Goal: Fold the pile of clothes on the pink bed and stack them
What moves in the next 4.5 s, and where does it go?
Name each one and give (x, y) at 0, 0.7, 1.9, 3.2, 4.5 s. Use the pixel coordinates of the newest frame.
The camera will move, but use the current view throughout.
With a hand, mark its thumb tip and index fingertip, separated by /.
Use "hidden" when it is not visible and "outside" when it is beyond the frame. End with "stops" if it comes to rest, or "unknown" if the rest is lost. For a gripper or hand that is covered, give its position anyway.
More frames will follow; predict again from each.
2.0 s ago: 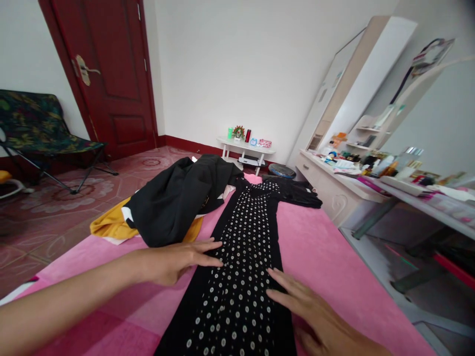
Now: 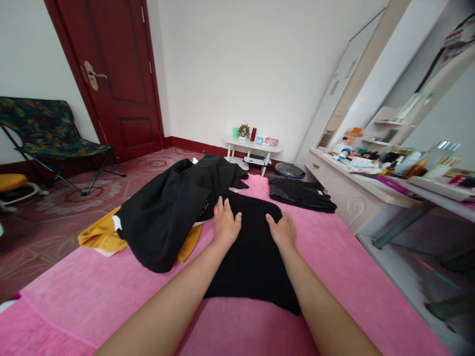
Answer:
black polka-dot top: (252, 252) (256, 251) (270, 243) stops
left hand: (239, 213)/(228, 200) (236, 213)/(238, 204) (226, 241)/(237, 254) (279, 231)/(278, 230) (269, 222)/(266, 203)
right hand: (269, 215)/(286, 212) (290, 221)/(289, 224) (315, 249)/(309, 249) (276, 216)/(277, 207) (276, 197)/(279, 199)

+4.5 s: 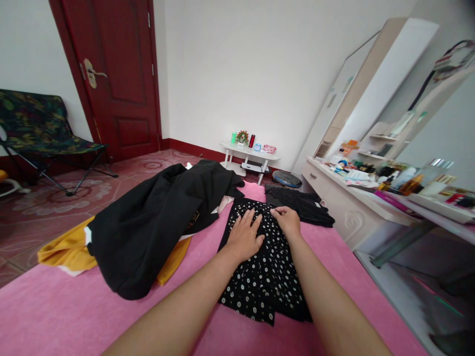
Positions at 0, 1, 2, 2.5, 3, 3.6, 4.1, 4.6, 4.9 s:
black polka-dot top: (266, 262) (261, 266) (261, 266) (261, 266) (261, 266) (261, 266) (260, 264) (259, 263) (256, 259)
left hand: (264, 236)/(262, 215) (263, 236)/(254, 213) (267, 234)/(257, 211) (251, 228)/(245, 216) (228, 254)/(229, 235) (235, 280)/(237, 270) (217, 263)/(230, 250) (230, 244)/(230, 251) (217, 234)/(215, 235)
right hand: (273, 208)/(276, 210) (261, 221)/(264, 209) (271, 230)/(282, 219) (272, 237)/(279, 226) (290, 272)/(292, 252) (297, 271)/(293, 263) (296, 272)/(292, 265) (289, 274)/(285, 267) (290, 274)/(285, 266)

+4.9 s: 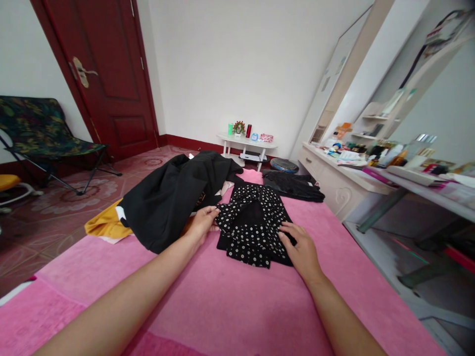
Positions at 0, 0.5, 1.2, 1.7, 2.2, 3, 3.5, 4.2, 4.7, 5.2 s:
black polka-dot top: (255, 223) (260, 223) (260, 223) (260, 223) (256, 223) (257, 222) (261, 222) (261, 223) (274, 209) (281, 173)
left hand: (221, 209)/(220, 211) (250, 256)/(251, 243) (253, 250)/(250, 253) (256, 229)/(249, 205) (245, 209)/(239, 197) (250, 211)/(250, 210) (254, 215)/(246, 222) (246, 217)/(237, 217) (281, 237)/(286, 231) (240, 208)/(244, 207)
right hand: (282, 233)/(279, 229) (281, 245)/(278, 236) (286, 246)/(279, 247) (283, 236)/(279, 229) (263, 215)/(265, 213) (274, 217)/(271, 217) (274, 213)/(270, 222) (278, 222)/(282, 221) (268, 214)/(270, 208) (293, 185)/(296, 174)

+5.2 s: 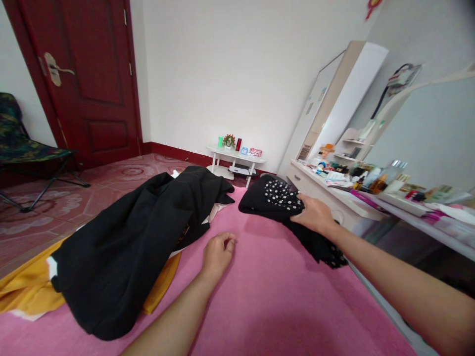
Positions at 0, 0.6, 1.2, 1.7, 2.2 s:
right hand: (292, 215)/(294, 201) (273, 211)/(274, 197) (268, 203)/(268, 199) (297, 219)/(301, 209) (303, 214)/(303, 207)

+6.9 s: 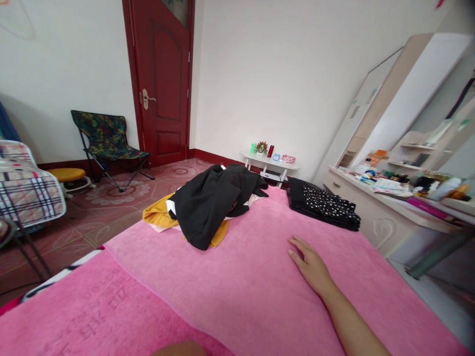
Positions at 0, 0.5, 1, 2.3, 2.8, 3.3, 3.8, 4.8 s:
black top with gold trim: (214, 200) (214, 200) (214, 200) (220, 198) (222, 195) (354, 315) (316, 300) (294, 259)

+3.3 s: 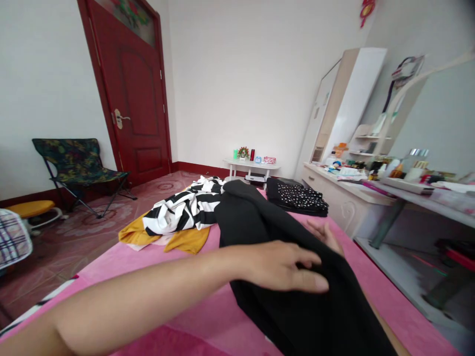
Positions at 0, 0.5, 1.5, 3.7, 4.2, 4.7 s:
black top with gold trim: (297, 282) (290, 283) (261, 249) (242, 211) (256, 224) (280, 243)
left hand: (318, 278)/(322, 269) (264, 257)/(263, 244) (203, 184)/(204, 188) (222, 201)/(205, 184) unknown

